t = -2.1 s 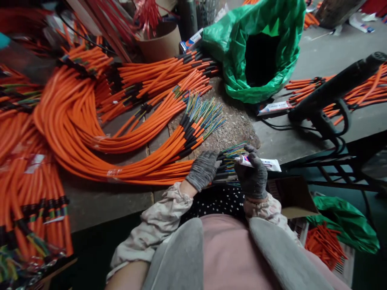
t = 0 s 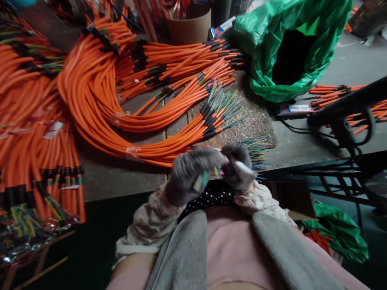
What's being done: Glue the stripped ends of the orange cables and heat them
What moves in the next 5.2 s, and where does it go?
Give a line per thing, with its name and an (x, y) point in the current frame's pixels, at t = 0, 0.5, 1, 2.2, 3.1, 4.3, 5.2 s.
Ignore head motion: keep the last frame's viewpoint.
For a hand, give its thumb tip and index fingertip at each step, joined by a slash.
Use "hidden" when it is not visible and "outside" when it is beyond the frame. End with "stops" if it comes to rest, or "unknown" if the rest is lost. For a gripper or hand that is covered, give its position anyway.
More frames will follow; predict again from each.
white glue tube: (242, 168) (248, 159) (264, 156) (258, 161) (243, 144) (243, 147) (290, 146)
orange cable with stripped wires: (215, 164) (210, 159) (217, 151) hidden hidden hidden hidden
orange cable with stripped wires: hidden hidden hidden (230, 138) (199, 144) (210, 148) (227, 146)
left hand: (217, 171)/(228, 168) (231, 202)/(241, 198) (206, 152)/(207, 150) (234, 136)/(225, 145) (205, 145)/(201, 128) (227, 183)/(233, 181) (228, 139)/(231, 136)
right hand: (218, 154)/(223, 153) (226, 161)/(225, 151) (246, 153)/(247, 155) (243, 148)/(235, 148) (229, 135)/(221, 138) (225, 145)/(231, 144) (272, 133)/(271, 124)

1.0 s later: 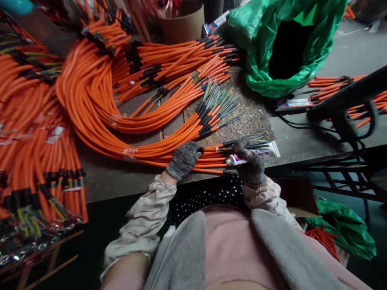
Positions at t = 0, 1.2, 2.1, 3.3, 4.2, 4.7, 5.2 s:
white glue tube: (257, 153) (252, 159) (235, 142) (237, 144) (285, 141) (281, 154) (249, 162)
orange cable with stripped wires: hidden (223, 136) (191, 143) (203, 147) (224, 144) hidden hidden
orange cable with stripped wires: hidden hidden hidden hidden hidden (222, 119) (229, 140)
left hand: (202, 150)/(203, 148) (227, 134)/(219, 143) (196, 144)/(193, 127) (219, 182)/(226, 179) (224, 137)/(227, 133) (223, 125)/(222, 120) (237, 137)/(229, 139)
right hand: (240, 151)/(240, 152) (235, 145)/(228, 146) (220, 133)/(213, 137) (219, 143)/(225, 142) (266, 128)/(265, 120) (267, 141)/(256, 144) (234, 151)/(237, 145)

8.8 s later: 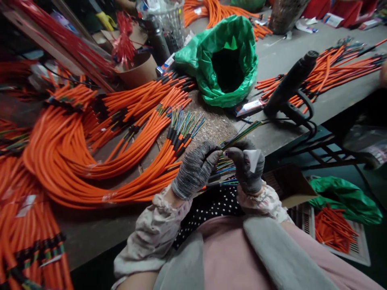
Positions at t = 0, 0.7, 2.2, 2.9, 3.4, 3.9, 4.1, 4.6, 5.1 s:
white glue tube: (252, 159) (219, 211) (237, 169) (251, 179) (252, 175) (266, 161) (262, 162) (246, 172) (228, 171)
orange cable with stripped wires: (220, 149) (194, 166) (203, 188) (212, 181) (222, 175) (207, 185) (207, 185) hidden hidden
orange cable with stripped wires: hidden hidden hidden hidden hidden hidden hidden (190, 141) (185, 153)
left hand: (221, 150)/(221, 154) (194, 150)/(194, 155) (230, 233)/(240, 230) (204, 184)/(205, 178) (219, 182)/(219, 173) (202, 167)/(203, 156) (193, 155)/(193, 147) (190, 146)/(189, 139) (189, 152)/(191, 151)
right hand: (226, 149)/(226, 147) (202, 182)/(198, 187) (211, 177)/(220, 171) (237, 181)/(237, 177) (239, 177)/(239, 177) (252, 157)/(248, 144) (246, 160)/(245, 152) (230, 169)/(227, 168) (208, 166)/(202, 159)

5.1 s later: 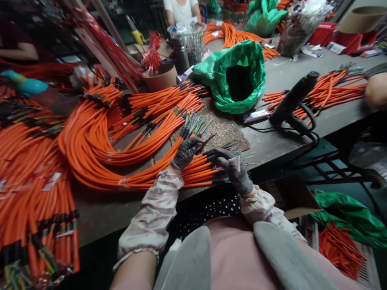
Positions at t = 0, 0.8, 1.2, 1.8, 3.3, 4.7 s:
white glue tube: (235, 164) (219, 154) (207, 154) (202, 161) (226, 135) (204, 159)
orange cable with stripped wires: (198, 146) (178, 154) (182, 153) (182, 144) hidden hidden
orange cable with stripped wires: hidden hidden hidden hidden (197, 138) (172, 172)
left hand: (203, 144)/(203, 145) (182, 152)/(180, 143) (186, 160)/(180, 147) (186, 144)/(190, 149) (197, 144)/(198, 141) (186, 185)/(163, 163)
right hand: (218, 157)/(212, 152) (203, 147)/(199, 148) (191, 151)/(192, 151) (192, 152)/(197, 154) (214, 130)/(217, 133) (185, 161)/(188, 159)

